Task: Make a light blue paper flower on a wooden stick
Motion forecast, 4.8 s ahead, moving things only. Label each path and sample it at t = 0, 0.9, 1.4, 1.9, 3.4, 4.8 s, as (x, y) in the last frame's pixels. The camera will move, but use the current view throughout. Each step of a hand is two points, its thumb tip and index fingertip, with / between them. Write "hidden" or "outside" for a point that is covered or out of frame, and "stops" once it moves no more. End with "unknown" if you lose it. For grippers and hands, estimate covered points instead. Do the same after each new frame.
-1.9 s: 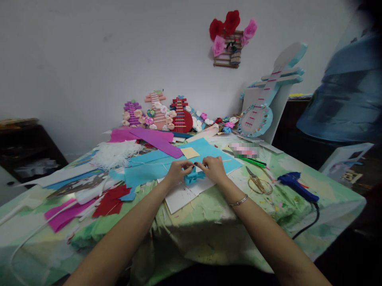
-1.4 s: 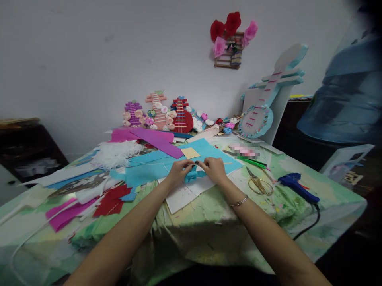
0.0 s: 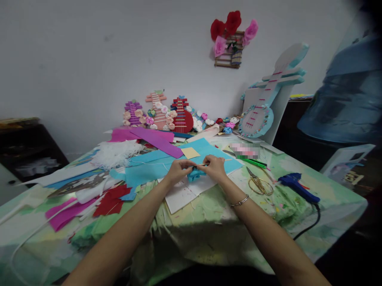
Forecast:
right hand: (196, 164)/(204, 166) (200, 162)/(203, 166) (199, 162)/(203, 166) (198, 163)/(203, 166) (197, 166)/(202, 165) (198, 168)/(192, 168)

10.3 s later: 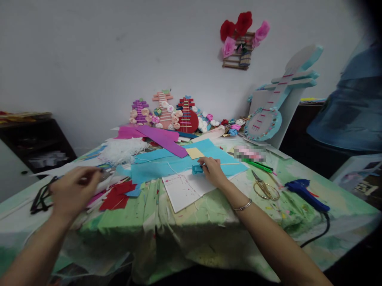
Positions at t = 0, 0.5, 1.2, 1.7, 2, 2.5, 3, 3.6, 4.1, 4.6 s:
thin wooden stick: (221, 164) (220, 164) (216, 163) (214, 162) (209, 162) (203, 154) (202, 146) (200, 140) (206, 147) (208, 156)
left hand: (109, 170)/(109, 168) (196, 167)/(197, 166) (193, 172)/(193, 171) (194, 170)/(192, 170) (192, 168)/(190, 169) (189, 163)/(190, 163) (189, 165)/(190, 163) (188, 163)/(188, 160) unknown
right hand: (205, 167)/(198, 163) (204, 167)/(197, 164) (200, 170)/(193, 166) (201, 167)/(196, 164) (207, 161)/(204, 164) (215, 155)/(212, 149) (202, 162)/(198, 160) (199, 164)/(194, 162) (209, 159)/(203, 152) (215, 156)/(208, 150)

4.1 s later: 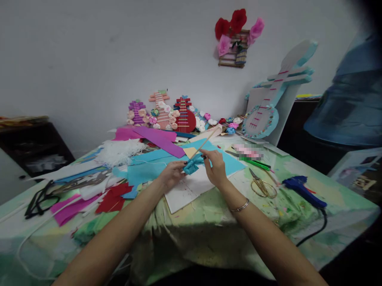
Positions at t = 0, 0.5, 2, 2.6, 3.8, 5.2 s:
light blue paper flower: (192, 165) (194, 168) (188, 173) (191, 177) (195, 171) (194, 172)
thin wooden stick: (202, 146) (204, 156) (194, 155) (192, 159) stops
right hand: (205, 158)/(199, 152) (211, 155)/(205, 149) (199, 164)/(196, 165) (196, 167)/(196, 168) stops

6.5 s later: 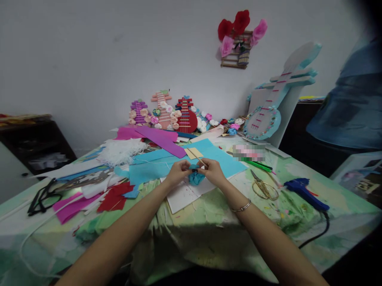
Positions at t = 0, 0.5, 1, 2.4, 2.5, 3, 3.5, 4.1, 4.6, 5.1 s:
thin wooden stick: (196, 157) (195, 157) (203, 163) (205, 158) (205, 159) (205, 160) (209, 162) (213, 163) stops
left hand: (196, 172)/(191, 169) (195, 171)/(192, 170) (193, 168)/(193, 165) (192, 163)/(192, 164) (192, 163)/(192, 163) (192, 163)/(193, 165) (194, 166)/(193, 165) stops
right hand: (199, 170)/(198, 168) (200, 170)/(198, 167) (203, 163)/(198, 165) (205, 162)/(198, 162) (205, 162)/(197, 162) (206, 162)/(197, 162) (205, 162)/(200, 165) (201, 162)/(202, 167) stops

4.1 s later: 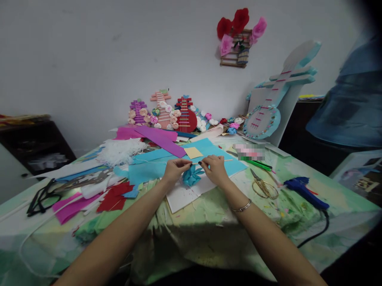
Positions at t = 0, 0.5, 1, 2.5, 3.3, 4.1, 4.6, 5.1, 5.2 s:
left hand: (193, 165)/(192, 163) (193, 166)/(192, 163) (193, 166)/(191, 162) (191, 171)/(194, 166) (194, 170)/(194, 167) (192, 171)/(193, 169) stops

